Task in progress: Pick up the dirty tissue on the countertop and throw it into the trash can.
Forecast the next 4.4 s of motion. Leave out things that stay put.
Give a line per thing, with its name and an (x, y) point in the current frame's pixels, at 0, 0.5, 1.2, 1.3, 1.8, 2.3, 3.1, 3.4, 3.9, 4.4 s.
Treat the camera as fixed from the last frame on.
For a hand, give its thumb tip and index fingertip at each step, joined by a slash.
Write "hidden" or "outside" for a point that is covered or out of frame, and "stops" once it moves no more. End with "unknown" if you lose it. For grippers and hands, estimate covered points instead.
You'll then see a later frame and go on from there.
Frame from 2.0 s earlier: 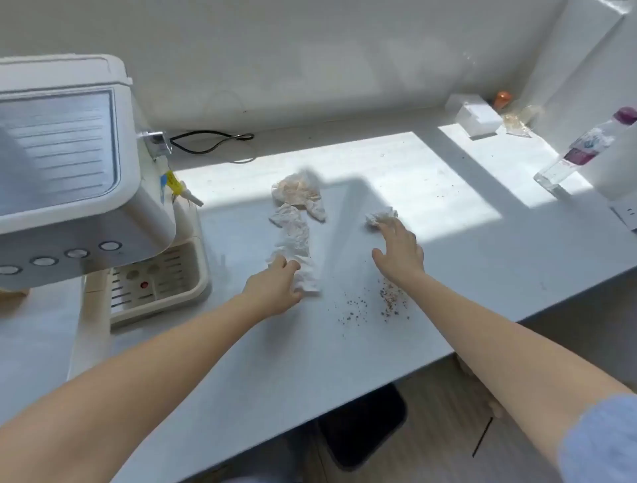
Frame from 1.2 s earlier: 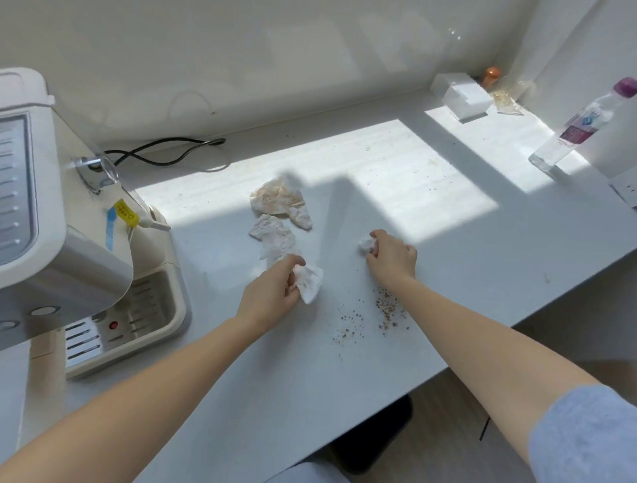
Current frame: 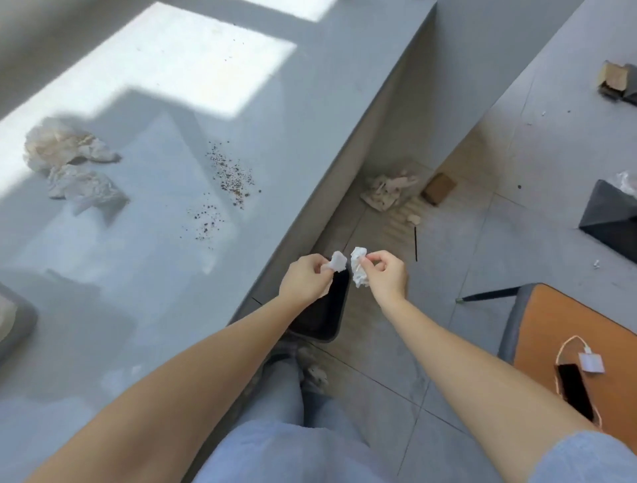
crumpled white tissue: (336, 262) (313, 298) (308, 310) (308, 312) (304, 320) (304, 320) hidden hidden hidden hidden
small white tissue wad: (359, 267) (339, 296) (317, 300) (313, 301) (289, 306) hidden hidden hidden hidden hidden
bunch of brown-stained crumpled tissues: (73, 164) (73, 164) (73, 164) (73, 164) (73, 164) (73, 164) (73, 164) (94, 181) (170, 177) (308, 183)
left hand: (328, 268)/(331, 277) (315, 296)/(317, 297) (331, 277)/(319, 263) (338, 269)/(328, 252) (329, 192)/(309, 151) (148, 167)/(97, 127) (109, 212)/(86, 182) (100, 216)/(92, 206) (128, 198)/(124, 193) (274, 191)/(271, 179)
right hand: (362, 259)/(363, 264) (344, 292)/(345, 297) (343, 280)/(354, 265) (346, 268)/(358, 252) (327, 184)/(336, 153) (169, 149)/(164, 108) (94, 167)/(79, 145) (101, 175)/(85, 158) (152, 173)/(154, 167) (294, 177)/(304, 178)

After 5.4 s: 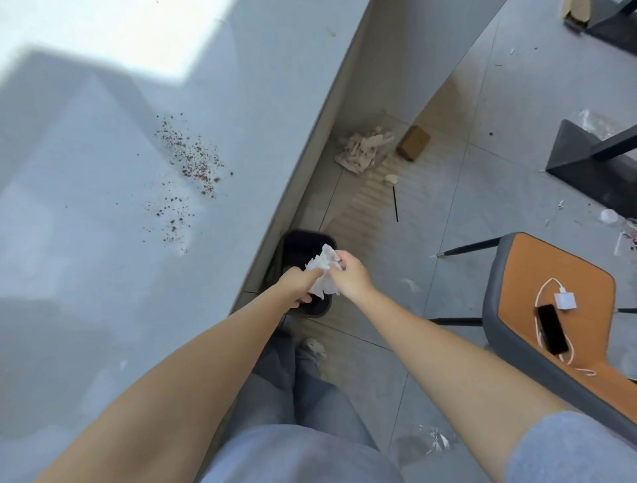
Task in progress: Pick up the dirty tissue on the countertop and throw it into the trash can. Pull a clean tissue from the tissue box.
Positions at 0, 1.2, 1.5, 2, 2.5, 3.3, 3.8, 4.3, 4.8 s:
bunch of brown-stained crumpled tissues: (323, 270) (294, 292) stops
left hand: (321, 269)/(313, 279) (348, 195)/(324, 173) (344, 171)/(317, 137) (293, 190)/(249, 150) outside unknown
right hand: (334, 264)/(328, 255) (355, 184)/(364, 159) (350, 163)/(357, 131) (299, 174)/(295, 128) outside unknown

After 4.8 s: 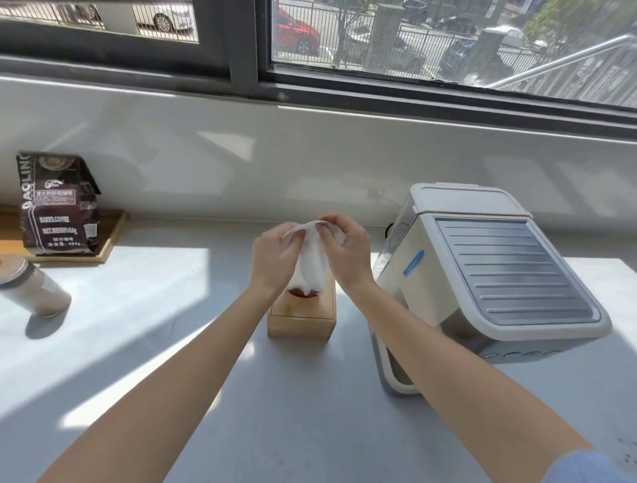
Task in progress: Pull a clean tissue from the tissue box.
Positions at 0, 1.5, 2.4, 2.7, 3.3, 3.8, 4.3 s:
white tissue sheet: (311, 255) (300, 301) (384, 319) (477, 360) outside outside outside
left hand: (300, 231)/(310, 240) (302, 271)/(299, 262) (383, 302)/(372, 296) (474, 320)/(466, 311) outside outside outside
right hand: (322, 226)/(316, 224) (320, 256)/(317, 256) (409, 248)/(414, 239) (525, 276)/(474, 256) outside outside outside

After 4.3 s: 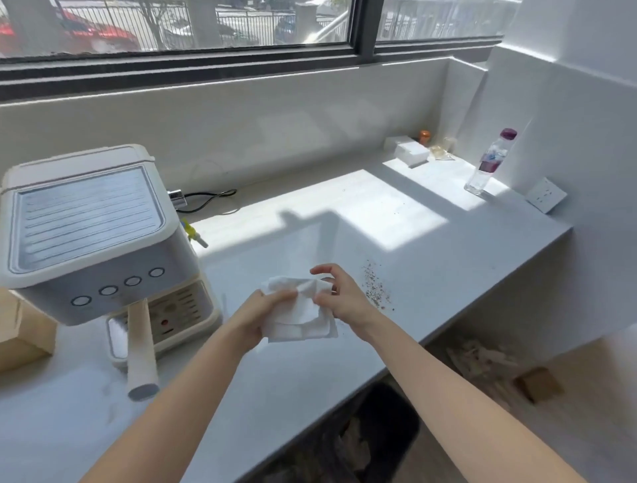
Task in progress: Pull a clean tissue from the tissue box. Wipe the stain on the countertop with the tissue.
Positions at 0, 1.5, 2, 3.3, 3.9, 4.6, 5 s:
white tissue sheet: (299, 309) (303, 297) (337, 297) (320, 322) (322, 266) (391, 289) (404, 326)
left hand: (297, 294)/(309, 292) (302, 298)/(297, 304) (345, 307)/(330, 285) (332, 335)/(308, 318) (320, 282)/(321, 260) (382, 302)/(396, 285) (396, 339)/(409, 317)
right hand: (317, 299)/(309, 273) (408, 280)/(411, 264) (406, 278)/(410, 259) stops

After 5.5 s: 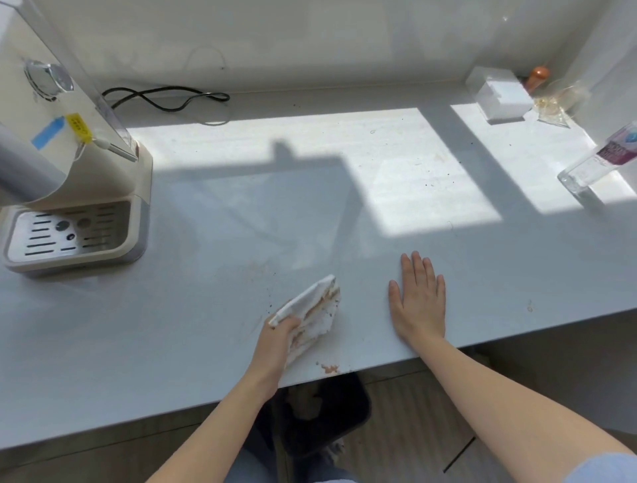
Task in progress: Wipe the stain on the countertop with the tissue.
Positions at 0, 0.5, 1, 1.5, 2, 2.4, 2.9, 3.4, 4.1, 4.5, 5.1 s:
white tissue sheet: (309, 314) (176, 245) (251, 253) (291, 309) (294, 331) (209, 309) (229, 235) (280, 336) (290, 270) (335, 254) (344, 313)
left hand: (299, 316)/(312, 296) (167, 261)/(179, 232) (257, 269)/(258, 246) (297, 337)/(304, 307) (299, 351)/(307, 322) (210, 294)/(215, 287) (242, 245)/(232, 217) (292, 359)/(294, 318) (289, 275)/(289, 243) (328, 263)/(346, 239) (338, 338)/(358, 308)

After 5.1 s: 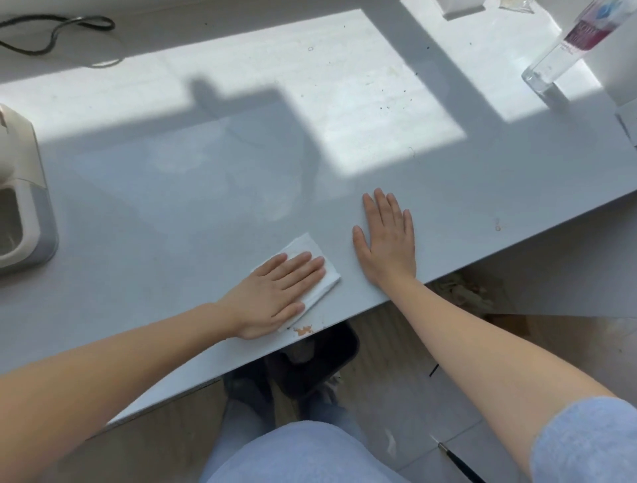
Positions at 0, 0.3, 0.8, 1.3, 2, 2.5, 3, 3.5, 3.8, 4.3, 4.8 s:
white tissue sheet: (307, 272) (288, 300) (290, 312) (305, 311) (306, 301) (319, 299) (307, 300) (338, 304) (337, 312) (320, 318) (267, 302)
left hand: (304, 299)/(322, 263) (292, 313)/(294, 274) (315, 319)/(294, 281) (325, 321)/(299, 278) (330, 319)/(320, 276) (323, 314)/(335, 275) (329, 317)/(320, 272) (332, 315)/(358, 281) (328, 322)/(360, 293) (313, 323)/(334, 300) (283, 301)/(281, 317)
right hand: (360, 227)/(371, 195) (360, 228)/(371, 194) (359, 227)/(370, 195) (358, 228)/(370, 195) (358, 227)/(370, 195) (360, 227)/(371, 196) (358, 227)/(370, 195) (358, 227)/(370, 196) (359, 226)/(371, 195) (367, 240)/(348, 240) (286, 295)/(285, 288)

